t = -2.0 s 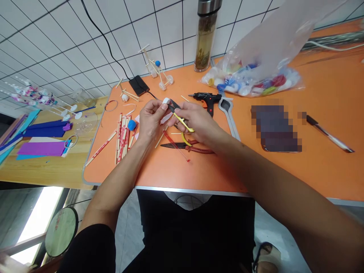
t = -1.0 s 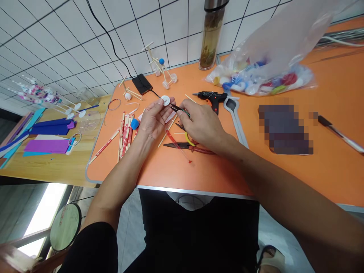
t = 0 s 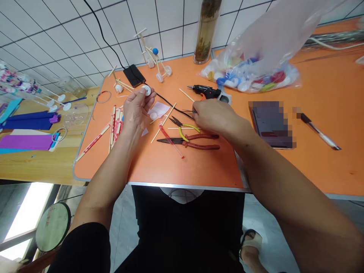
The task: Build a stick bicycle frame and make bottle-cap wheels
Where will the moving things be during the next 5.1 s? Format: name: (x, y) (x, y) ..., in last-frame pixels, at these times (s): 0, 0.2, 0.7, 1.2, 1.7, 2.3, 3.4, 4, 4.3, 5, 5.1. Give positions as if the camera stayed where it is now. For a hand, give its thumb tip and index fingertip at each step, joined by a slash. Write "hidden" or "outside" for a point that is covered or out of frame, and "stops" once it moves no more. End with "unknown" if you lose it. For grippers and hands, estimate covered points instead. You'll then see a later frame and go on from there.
yellow and black utility knife: (193, 112) (195, 115) (217, 118) stops
white bottle cap: (146, 90) (149, 92) (153, 92) (154, 93) (165, 94) (166, 95) (163, 98) (162, 93) (160, 92) (142, 83) (143, 84)
wooden stick: (181, 128) (181, 128) (181, 128) (160, 119) (171, 102) (174, 105) (174, 106) (173, 105) (172, 105) (169, 110) (169, 109)
left hand: (144, 81)/(146, 89) (145, 82)/(148, 89) (150, 85)/(151, 91) (151, 85)/(154, 90) (165, 89)/(164, 96) (170, 95)/(170, 95) (168, 95)/(166, 101) (164, 91)/(164, 95) (161, 91)/(161, 92) (145, 79)/(147, 82) (145, 79)/(144, 81)
right hand: (196, 114)/(195, 114) (199, 118)/(199, 117) (176, 127)/(175, 130) (167, 119)/(165, 122) (173, 105)/(171, 104) (173, 106)/(174, 107) (178, 109)/(177, 111) (174, 108)/(174, 109) (172, 109)/(172, 108) (165, 114)/(169, 112) (168, 113)/(169, 112)

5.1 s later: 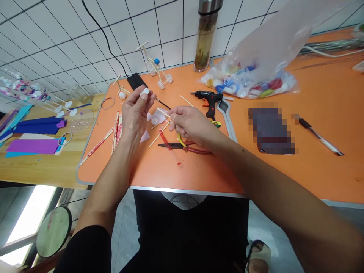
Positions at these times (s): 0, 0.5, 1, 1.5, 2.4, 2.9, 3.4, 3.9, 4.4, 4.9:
white bottle cap: (145, 93) (158, 100) (164, 103) (164, 103) (165, 101) (167, 103) (168, 104) (172, 105) (171, 107) (172, 109)
wooden stick: (168, 116) (174, 111) (175, 112) (175, 111) (174, 111) (175, 111) (176, 111) (179, 108) stops
left hand: (147, 88)/(146, 89) (165, 102)/(160, 92) (170, 107)/(167, 95) (165, 101)/(162, 98) (167, 102)/(163, 98) (169, 104)/(166, 100) (170, 104)/(167, 101) (165, 101)/(167, 100) (169, 105)/(174, 105) (170, 109)/(173, 106)
right hand: (169, 119)/(170, 118) (178, 111)/(172, 112) (178, 111)/(172, 112) (177, 112)/(172, 112) (178, 111)/(171, 112) (176, 113)/(175, 114) (176, 111)/(175, 115) (181, 108)/(178, 111) stops

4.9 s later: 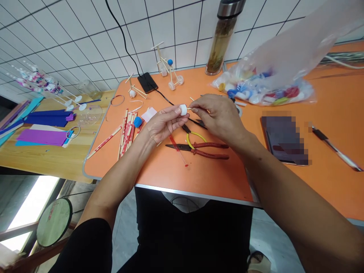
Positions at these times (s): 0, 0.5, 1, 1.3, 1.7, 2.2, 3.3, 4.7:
white bottle cap: (183, 110) (185, 108) (184, 111) (185, 106) (185, 107) (184, 108) (174, 99) (180, 104)
wooden stick: (191, 109) (192, 110) (192, 109) (193, 108) (192, 109) (191, 109) (183, 109) (185, 110)
left hand: (181, 110)/(185, 107) (181, 104)/(190, 105) (182, 109)/(187, 107) (181, 108)/(188, 103) (182, 107)/(188, 103) (181, 105)/(188, 102) (178, 101)/(176, 98) (185, 107)/(183, 100)
right hand: (191, 108)/(187, 111) (189, 110)/(186, 114) (192, 109)/(188, 111) (191, 108)/(187, 111) (189, 109)/(187, 112) (186, 109)/(185, 114) (187, 113)/(182, 116) (184, 106)/(186, 119)

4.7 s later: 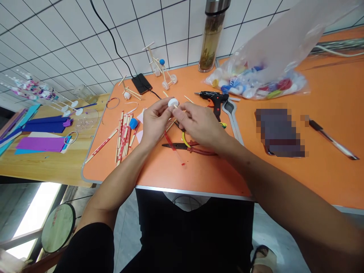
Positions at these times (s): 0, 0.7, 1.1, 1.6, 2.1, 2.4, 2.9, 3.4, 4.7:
white bottle cap: (173, 104) (179, 107) (176, 110) (172, 111) (171, 111) (171, 111) (171, 111) (171, 111) (174, 106)
wooden stick: (178, 109) (184, 105) (186, 104) (189, 103) (189, 103) (189, 103) (189, 103) (190, 103) (193, 99)
left hand: (178, 106)/(176, 99) (164, 98)/(181, 102) (166, 108)/(179, 106) (169, 106)/(177, 107) (169, 107)/(175, 107) (170, 105)/(176, 107) (171, 104)/(175, 107) (173, 106)/(172, 107) (174, 103)/(179, 103)
right hand: (177, 105)/(180, 118) (193, 79)/(189, 100) (188, 81)/(190, 101) (191, 80)/(192, 100) (191, 79)/(193, 100) (190, 79)/(193, 100) (190, 80)/(194, 100) (191, 82)/(194, 99) (188, 93)/(193, 99)

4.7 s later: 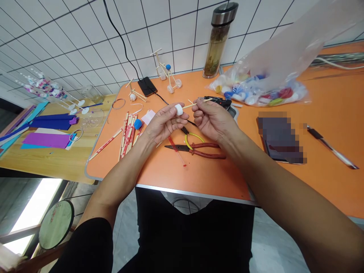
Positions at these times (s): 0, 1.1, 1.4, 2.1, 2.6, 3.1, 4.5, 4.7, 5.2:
white bottle cap: (179, 109) (183, 105) (184, 107) (187, 109) (187, 110) (185, 102) (190, 141) (192, 143) (193, 142)
wooden stick: (197, 103) (201, 100) (203, 99) (204, 100) (203, 101) (204, 96) (185, 121) (184, 125) (185, 125)
white bottle cap: hidden hidden (163, 124) (164, 122) (171, 110) (169, 101) (170, 110) (171, 111) (168, 109)
left hand: (178, 106)/(183, 106) (176, 99)/(179, 104) (156, 89)/(158, 95) (160, 127)/(166, 123) (181, 117)/(173, 106) (174, 98)/(173, 97) (174, 93)/(173, 109) (174, 95)/(177, 108) (172, 94)/(168, 106)
right hand: (192, 97)/(197, 103) (195, 91)/(201, 100) (198, 88)/(203, 99) (198, 89)/(205, 100) (197, 88)/(201, 101) (201, 81)/(204, 97) (175, 113)/(181, 123) (173, 117)/(177, 128) (173, 118)/(181, 129)

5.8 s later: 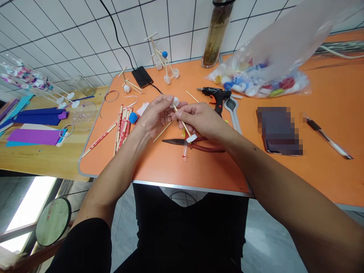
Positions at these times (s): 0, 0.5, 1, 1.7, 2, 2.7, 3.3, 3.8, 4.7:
yellow and black utility knife: (200, 118) (200, 118) (200, 118) (200, 118) (200, 118) (200, 118) (200, 118) (208, 120) (203, 110)
white bottle cap: (192, 138) (192, 137) (189, 138) (181, 128) (178, 131) (172, 129) (168, 122) (155, 115) (166, 119)
wooden stick: (183, 121) (182, 119) (181, 119) (188, 107) (184, 110) (184, 108) (168, 101) (157, 95) (160, 98)
white bottle cap: (175, 102) (175, 101) (168, 98) (168, 103) (170, 109) (166, 116) hidden hidden hidden
left hand: (177, 89)/(174, 100) (176, 90)/(172, 101) (168, 86)/(169, 97) (172, 95)/(172, 99) (181, 96)/(174, 103) (174, 111)/(173, 108) (175, 102)/(168, 105) (161, 94)/(156, 95) (162, 101)/(158, 100)
right hand: (171, 114)/(180, 125) (174, 113)/(178, 123) (173, 112)/(175, 122) (179, 96)/(186, 105) (176, 101)/(185, 109) (176, 102)/(187, 105) (198, 89)/(198, 89) (210, 116)/(209, 116) (197, 113)/(203, 111)

